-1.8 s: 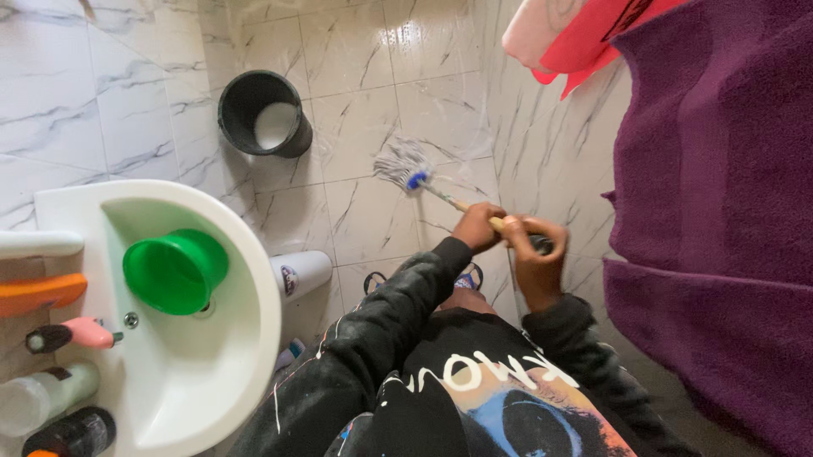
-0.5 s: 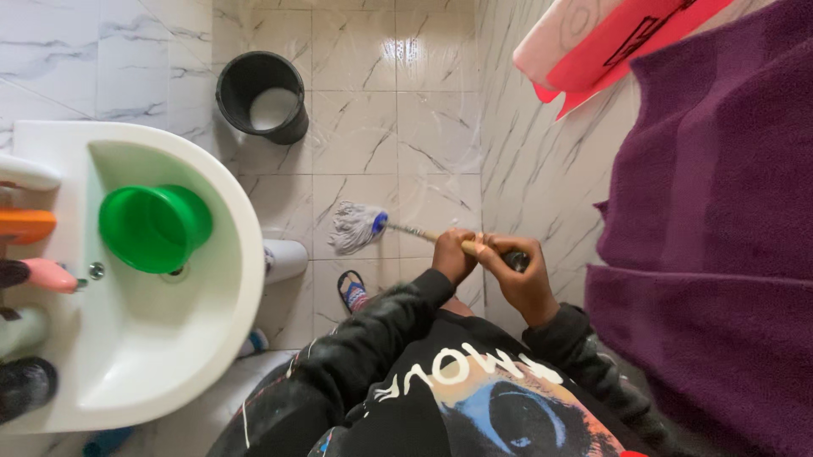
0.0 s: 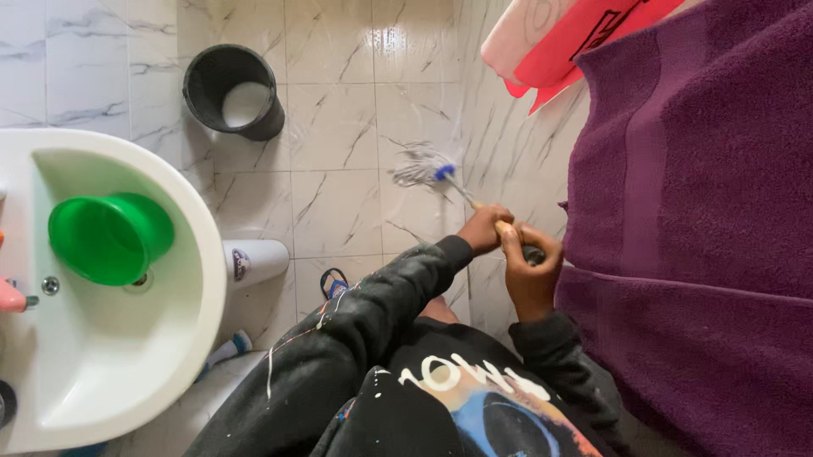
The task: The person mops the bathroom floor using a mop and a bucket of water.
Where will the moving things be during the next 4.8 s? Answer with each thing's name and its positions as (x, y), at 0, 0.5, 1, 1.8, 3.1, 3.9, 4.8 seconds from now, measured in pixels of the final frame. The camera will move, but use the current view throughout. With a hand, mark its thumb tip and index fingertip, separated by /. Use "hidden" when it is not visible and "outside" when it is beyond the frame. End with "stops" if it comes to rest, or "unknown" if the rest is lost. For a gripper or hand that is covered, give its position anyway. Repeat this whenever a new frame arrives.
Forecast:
string mop with wooden handle: (460, 189) (420, 234) (333, 260) (442, 201) (392, 241) (288, 210) (340, 184)
left hand: (514, 228)/(511, 222) (497, 279)/(498, 271) (420, 290)/(419, 285) (505, 221)/(497, 221) (460, 298)/(456, 293) (380, 237)/(378, 236) (418, 182)/(415, 197)
right hand: (505, 226)/(504, 240) (510, 267)/(511, 295) (411, 296)/(410, 298) (479, 250)/(494, 257) (485, 312)/(478, 334) (333, 257)/(351, 266) (416, 176)/(437, 188)

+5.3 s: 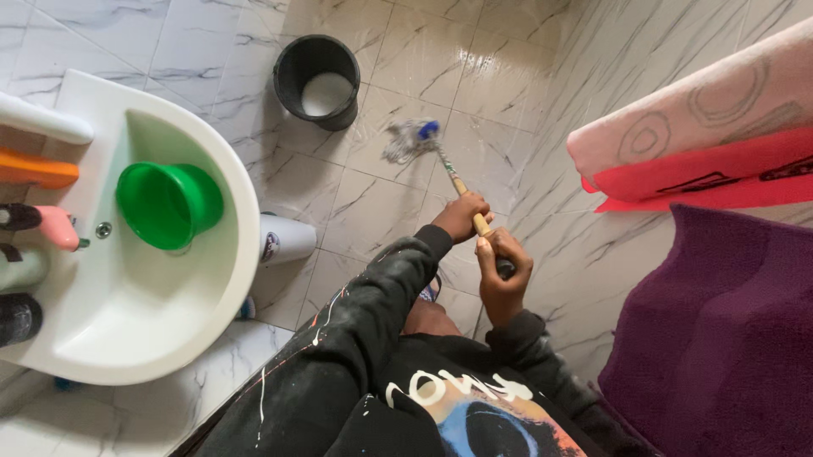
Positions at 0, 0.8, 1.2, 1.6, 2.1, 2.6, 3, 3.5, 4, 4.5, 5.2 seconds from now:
string mop with wooden handle: (448, 166) (330, 296) (316, 309) (362, 291) (486, 235) (509, 276) (442, 303) (341, 299) (317, 284) (367, 272) (467, 189)
left hand: (492, 218)/(480, 221) (409, 315)/(406, 307) (395, 324)/(396, 318) (435, 306)/(424, 307) (516, 273)/(505, 265) (527, 345)/(527, 333) (496, 366)/(489, 355) (407, 343)/(410, 328) (335, 378)/(322, 334) (296, 349)/(292, 331) (419, 233)/(425, 229)
right hand: (480, 243)/(491, 263) (378, 331)/(385, 352) (365, 350)/(369, 365) (423, 332)/(424, 346) (497, 306)/(503, 320) (523, 343)/(523, 355) (501, 382)/(511, 373) (384, 355)/(383, 358) (307, 328)/(307, 317) (312, 325)/(314, 322) (417, 219)/(420, 215)

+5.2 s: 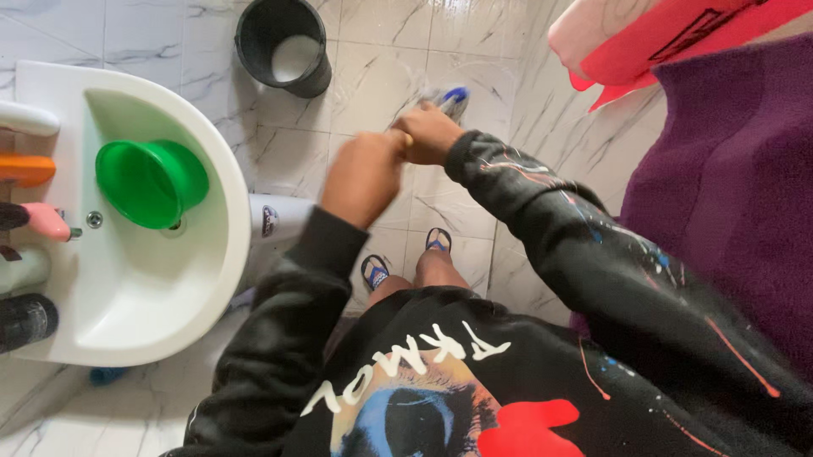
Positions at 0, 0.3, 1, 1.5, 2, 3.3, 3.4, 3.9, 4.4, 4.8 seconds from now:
string mop with wooden handle: (438, 102) (467, 166) (456, 265) (435, 248) (435, 211) (391, 123) (381, 134) (360, 220) (346, 249) (334, 244)
left hand: (395, 154)/(402, 150) (431, 264)/(434, 259) (403, 321)/(405, 318) (392, 272)/(383, 273) (352, 150)/(363, 168) (353, 180)/(339, 198) (345, 196)/(331, 213) (309, 227)/(294, 252) (314, 287)/(315, 295) (329, 354)/(315, 347)
right hand: (398, 153)/(400, 149) (430, 211)/(438, 216) (413, 285)/(412, 272) (402, 268)/(407, 255) (394, 224)/(402, 216) (343, 167)/(362, 168) (333, 178)/(351, 184) (319, 237)/(318, 236) (329, 267)/(330, 261) (332, 253)/(343, 254)

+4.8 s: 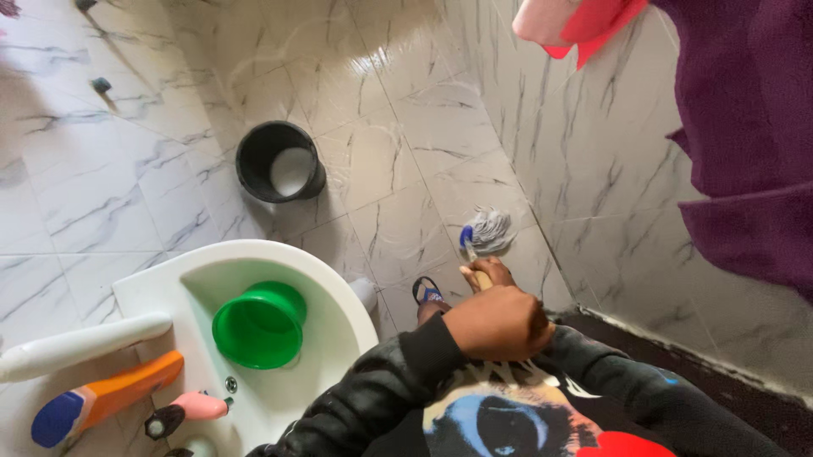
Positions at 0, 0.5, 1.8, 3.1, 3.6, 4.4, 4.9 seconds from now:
string mop with wooden handle: (473, 255) (423, 170) (469, 246) (436, 289) (410, 183) (425, 269) (462, 251)
left hand: (548, 333)/(524, 338) (506, 258)/(490, 274) (583, 262)/(560, 264) (499, 266)/(494, 271) (474, 184)/(470, 194) (480, 262)/(471, 267) (507, 248)/(496, 253)
right hand: (462, 272)/(472, 268) (416, 216)/(423, 202) (508, 278)/(501, 264) (551, 263)/(549, 289) (518, 221)/(520, 247) (495, 275)/(519, 287) (533, 258)/(553, 271)

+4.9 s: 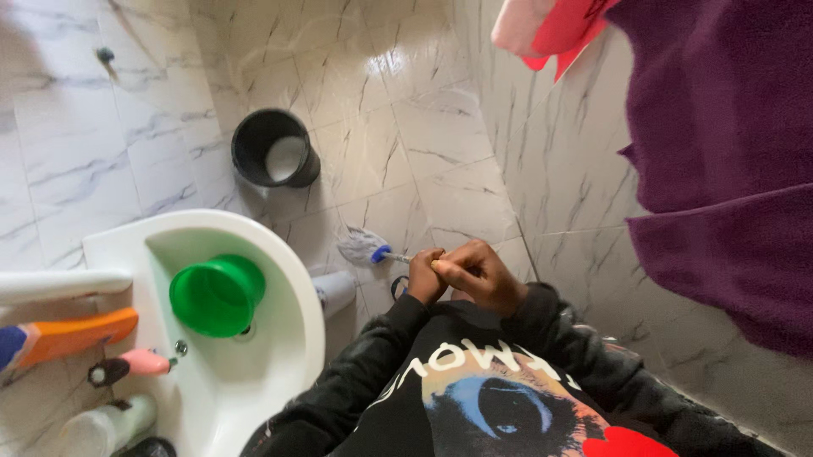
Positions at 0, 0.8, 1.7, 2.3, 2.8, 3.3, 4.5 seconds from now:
string mop with wooden handle: (395, 256) (508, 113) (513, 240) (450, 251) (405, 234) (367, 280) (377, 244)
left hand: (451, 261)/(441, 264) (471, 219)/(466, 199) (554, 296)/(558, 276) (526, 293)/(520, 287) (476, 268)/(468, 264) (449, 273)/(444, 273) (444, 206)/(433, 212)
right hand: (442, 271)/(465, 286) (522, 169)/(524, 182) (574, 274)/(575, 312) (571, 288)/(557, 321) (474, 268)/(481, 299) (447, 245)/(458, 280) (430, 184)/(436, 200)

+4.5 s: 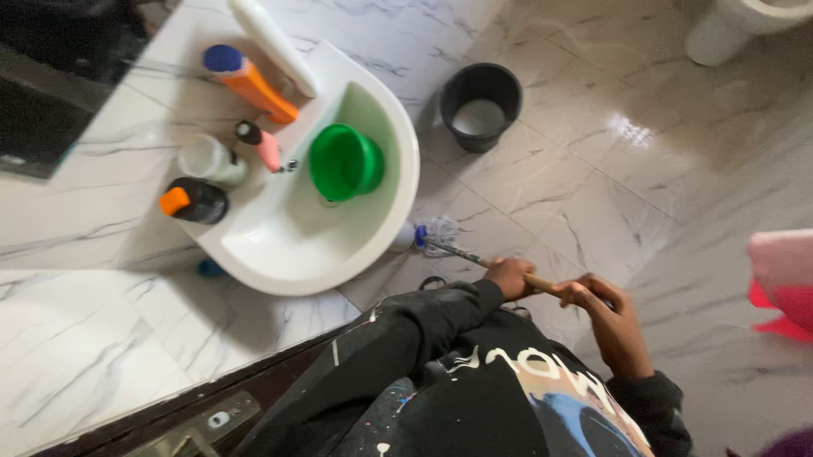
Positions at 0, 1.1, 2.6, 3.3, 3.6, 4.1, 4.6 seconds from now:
string mop with wooden handle: (473, 258) (547, 238) (468, 212) (541, 268) (524, 281) (508, 295) (569, 278)
left hand: (538, 286)/(525, 279) (604, 291)/(603, 284) (511, 248)/(505, 250) (578, 302)/(573, 299) (549, 310)/(547, 308) (532, 326)/(524, 326) (580, 314)/(564, 316)
right hand: (574, 286)/(562, 298) (700, 294)/(670, 326) (553, 263)/(539, 283) (672, 307)/(658, 342) (642, 313)/(630, 344) (604, 332)/(593, 357) (618, 361)/(628, 381)

